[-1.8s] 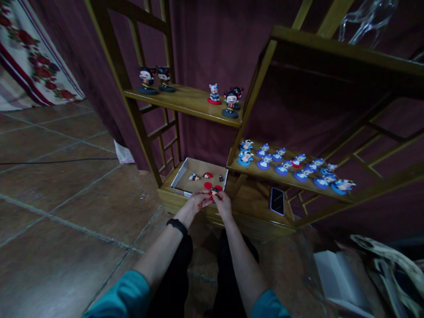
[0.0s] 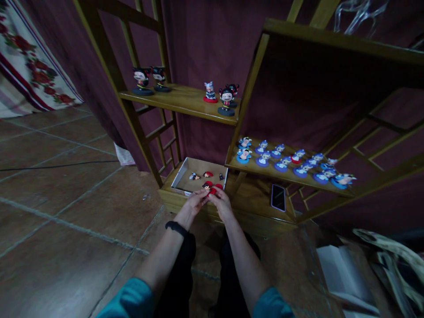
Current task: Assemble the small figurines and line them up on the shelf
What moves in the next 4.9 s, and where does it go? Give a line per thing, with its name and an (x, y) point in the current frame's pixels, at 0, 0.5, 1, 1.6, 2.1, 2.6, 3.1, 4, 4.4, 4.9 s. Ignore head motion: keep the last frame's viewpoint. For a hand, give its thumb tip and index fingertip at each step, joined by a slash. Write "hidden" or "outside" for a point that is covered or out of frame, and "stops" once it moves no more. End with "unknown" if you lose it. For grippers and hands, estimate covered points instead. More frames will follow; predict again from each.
small black-haired figurine in red: (207, 189) (208, 189) (208, 189) (208, 190) (210, 191) (211, 193) (214, 198) (217, 204) (221, 207) (219, 207)
round red figurine base: (213, 191) (213, 191) (213, 192) (213, 192) (212, 197) (211, 200) (213, 204) (215, 212) (217, 214) (217, 215)
left hand: (209, 192)/(208, 191) (210, 193)/(209, 191) (210, 193)/(210, 191) (210, 194)/(208, 192) (212, 195)/(209, 194) (211, 198)/(209, 196) (214, 205)/(212, 199) (210, 214)/(216, 205) (211, 215)/(217, 203) (208, 217)/(215, 204)
right hand: (211, 196)/(213, 187) (209, 196)/(213, 186) (210, 196)/(214, 186) (210, 197)/(213, 188) (214, 195)/(214, 190) (212, 198)/(212, 194) (216, 203)/(217, 199) (217, 209)/(219, 205) (220, 211)/(223, 206) (219, 212)/(222, 207)

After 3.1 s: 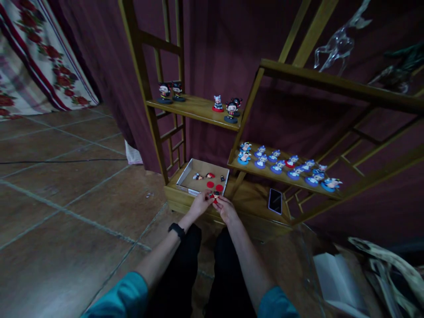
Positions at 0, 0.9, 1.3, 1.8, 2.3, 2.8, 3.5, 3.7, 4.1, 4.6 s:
small black-haired figurine in red: (216, 194) (218, 201) (221, 203) (220, 203) (217, 202) (214, 202) stops
round red figurine base: (215, 200) (216, 208) (218, 209) (218, 209) (214, 206) (212, 208) stops
left hand: (215, 200)/(214, 195) (211, 208)/(217, 201) (212, 209)/(218, 199) (209, 211)/(216, 199) (214, 208)/(217, 204) (215, 209)/(213, 207) (214, 210)/(212, 207) (214, 208)/(213, 205) stops
right hand: (217, 199)/(218, 196) (218, 205)/(220, 201) (221, 206)/(223, 202) (220, 207)/(223, 203) (217, 206)/(219, 202) (214, 208)/(215, 204) (212, 208)/(214, 206) (213, 207)/(215, 205) stops

